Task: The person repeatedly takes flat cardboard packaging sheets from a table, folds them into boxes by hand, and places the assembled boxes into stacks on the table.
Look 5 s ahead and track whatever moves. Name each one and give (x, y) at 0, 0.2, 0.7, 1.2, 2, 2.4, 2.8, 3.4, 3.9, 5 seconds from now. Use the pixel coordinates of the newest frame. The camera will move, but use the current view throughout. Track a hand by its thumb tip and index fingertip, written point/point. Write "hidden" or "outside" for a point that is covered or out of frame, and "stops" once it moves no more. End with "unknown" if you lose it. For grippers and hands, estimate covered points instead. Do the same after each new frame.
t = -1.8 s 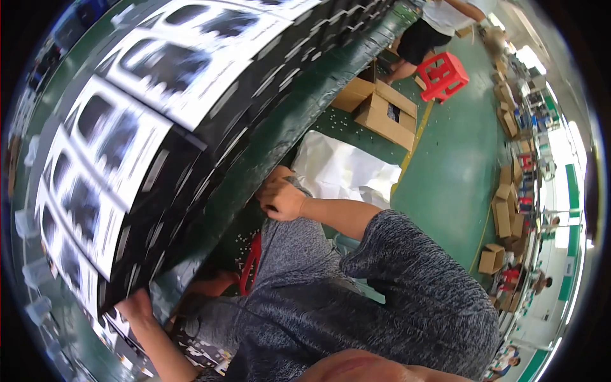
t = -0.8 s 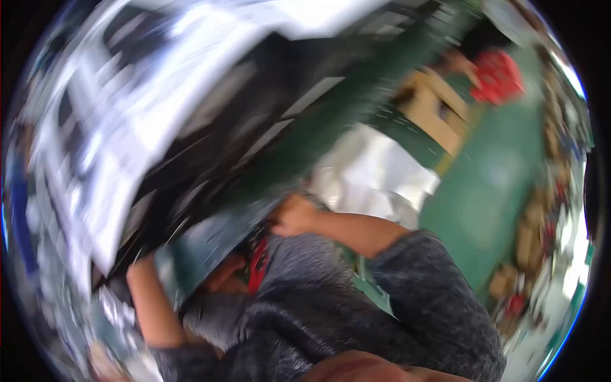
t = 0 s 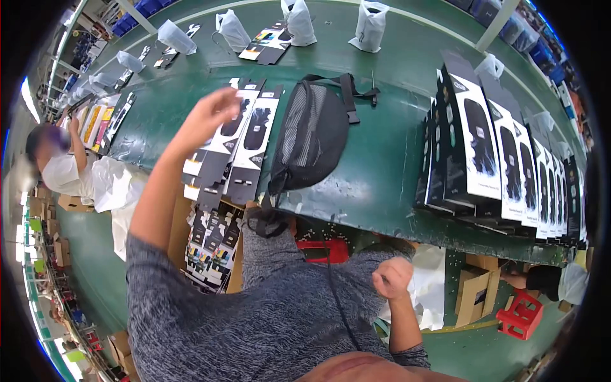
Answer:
black and white speaker box: (267, 44) (267, 44) (267, 21) (289, 230) (292, 305) (308, 263) (322, 300) (257, 233) (367, 268) (443, 222)
black box with colorful picture: hidden hidden hidden hidden hidden hidden hidden (353, 138) (358, 135) (380, 153)
black box with colorful picture: hidden hidden hidden hidden hidden hidden hidden (392, 154) (403, 158) (422, 161)
black box with colorful picture: hidden hidden hidden hidden hidden hidden hidden (426, 168) (432, 171) (458, 160)
left hand: (237, 109)/(239, 93) (254, 60)/(236, 57) (251, 19)/(248, 24) (263, 278)/(248, 272) (261, 336)/(332, 217) (297, 279)/(292, 189) (254, 311)/(244, 170) (190, 202)/(202, 160) (363, 145)/(362, 114) (382, 160)/(371, 119)
right hand: (373, 271)/(379, 274) (378, 215)/(381, 217) (378, 213)/(382, 214) (331, 219)/(320, 189) (293, 303)/(318, 268) (316, 292)/(368, 257) (307, 310)/(340, 213) (345, 287)/(362, 247) (351, 306)/(385, 236) (424, 252)/(453, 220)

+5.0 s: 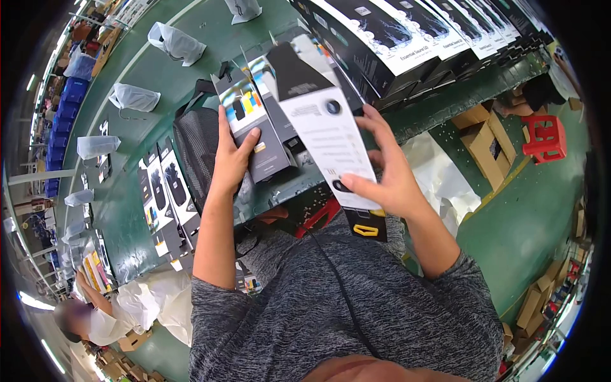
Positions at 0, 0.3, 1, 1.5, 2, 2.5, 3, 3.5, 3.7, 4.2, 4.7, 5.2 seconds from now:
black and white speaker box: (329, 138) (385, 166) (303, 174) (225, 247) (246, 269) (246, 270) (263, 271) (274, 296) (268, 305) (267, 307) (268, 314) (318, 82)
black box with colorful picture: (253, 124) (249, 114) (237, 128) stops
black box with colorful picture: (279, 100) (283, 99) (262, 121) stops
black box with colorful picture: (320, 62) (317, 71) (293, 106) stops
left hand: (256, 129)/(226, 106) (250, 115)/(229, 95) (189, 164)/(181, 124) (225, 308)/(171, 231) (253, 312)/(193, 287) (267, 317)/(240, 326) (250, 326)/(236, 325) (260, 365)/(225, 261) (276, 348)/(222, 303) (301, 336)/(233, 294) (297, 323)/(223, 284) (321, 127)/(369, 99)
right hand: (345, 179)/(357, 121) (387, 212)/(387, 158) (309, 245)/(319, 143) (266, 281)/(235, 201) (259, 317)/(213, 308) (258, 339)/(215, 299) (266, 332)/(253, 316) (261, 336)/(230, 302) (246, 341)/(226, 260) (270, 306)/(241, 275) (343, 213)/(345, 205) (371, 178)/(370, 171)

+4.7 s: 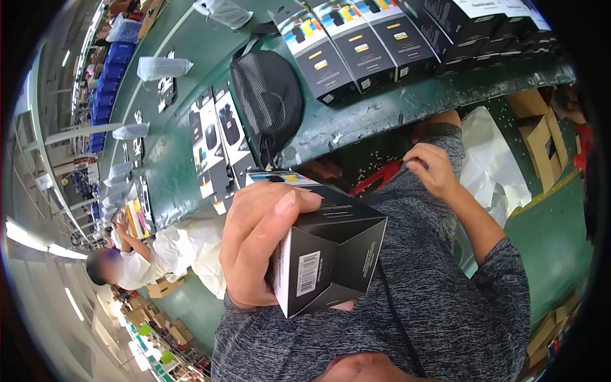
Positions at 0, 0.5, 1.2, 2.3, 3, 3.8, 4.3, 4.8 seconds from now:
black and white speaker box: (323, 248) (368, 24) (381, 22) hidden (386, 1) stops
black and white speaker box: hidden hidden hidden hidden hidden (159, 70) (166, 100) (190, 80)
left hand: (363, 258)/(278, 185) (396, 60)/(444, 38) (388, 24)/outside (331, 63)/(321, 48) (185, 145)/(172, 142) (161, 90)/(152, 87) (169, 138)/(162, 132) (185, 97)/(178, 109)
right hand: (407, 165)/(409, 158) (434, 141)/(434, 133) (436, 138)/(434, 134) (433, 137)/(430, 131) (383, 160)/(382, 155) (335, 130)/(335, 121) (336, 132)/(335, 125) (337, 129)/(336, 119)

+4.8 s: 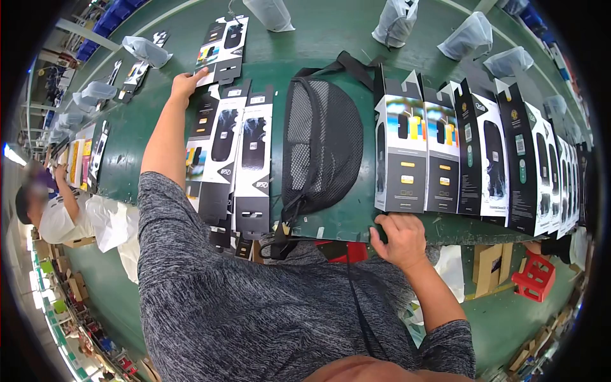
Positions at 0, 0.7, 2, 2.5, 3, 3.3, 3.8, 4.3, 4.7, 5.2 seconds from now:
black and white speaker box: (222, 52) (262, 249) (353, 313) (358, 367) outside outside outside (329, 357) (327, 350) (331, 345)
left hand: (206, 69)/(187, 75) (232, 299)/(220, 282) (342, 336)/(321, 296) (356, 374)/(343, 361) (351, 380)/outside outside outside (334, 369)/(343, 336) (334, 363)/(341, 331) (338, 360)/(340, 325)
right hand: (375, 229)/(380, 221) (347, 352)/(330, 286) (329, 348)/(394, 303) (353, 376)/outside outside outside outside (327, 356)/(333, 322) (323, 347)/(329, 316) (330, 347)/(330, 307)

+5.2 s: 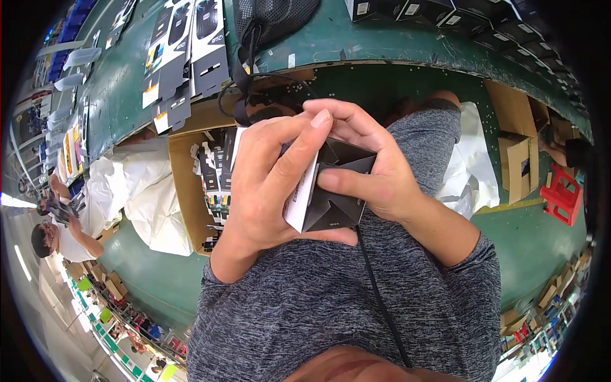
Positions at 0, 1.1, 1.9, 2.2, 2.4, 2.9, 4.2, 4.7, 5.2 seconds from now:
black and white speaker box: (325, 183) hidden outside outside outside stops
black and white speaker box: (169, 53) (169, 53) (169, 53) (169, 53) (168, 51) (167, 46) (288, 120) (306, 117) (287, 164)
right hand: (323, 187)/(306, 107) (437, 120)/(438, 119) (438, 115)/(438, 113) (436, 113)/(437, 112) (433, 114)/(433, 113) (430, 113)/(430, 113) (323, 136)/(322, 80) (350, 192)/(377, 121) (313, 222)/(325, 113)

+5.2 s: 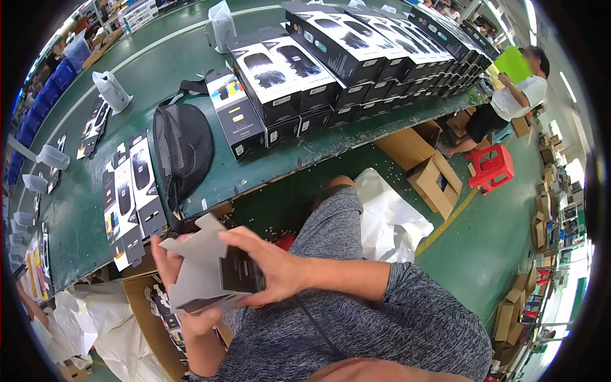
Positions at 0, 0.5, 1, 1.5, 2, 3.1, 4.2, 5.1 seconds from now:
black and white speaker box: (212, 267) (224, 254) (214, 265) (238, 289) (232, 265) (249, 270) (245, 283) (248, 85)
left hand: (219, 313)/(154, 233) (241, 288)/(198, 263) (245, 303)/(188, 271) (274, 297)/(269, 328) (245, 303)/(230, 277) (256, 272)/(238, 234) (266, 315)/(209, 256) (219, 106)/(262, 93)
right hand: (245, 304)/(220, 233) (236, 285)/(216, 248) (245, 296)/(237, 268) (286, 330)/(226, 292) (246, 305)/(243, 280) (259, 275)/(248, 202) (273, 244)/(232, 249) (322, 198)/(323, 197)

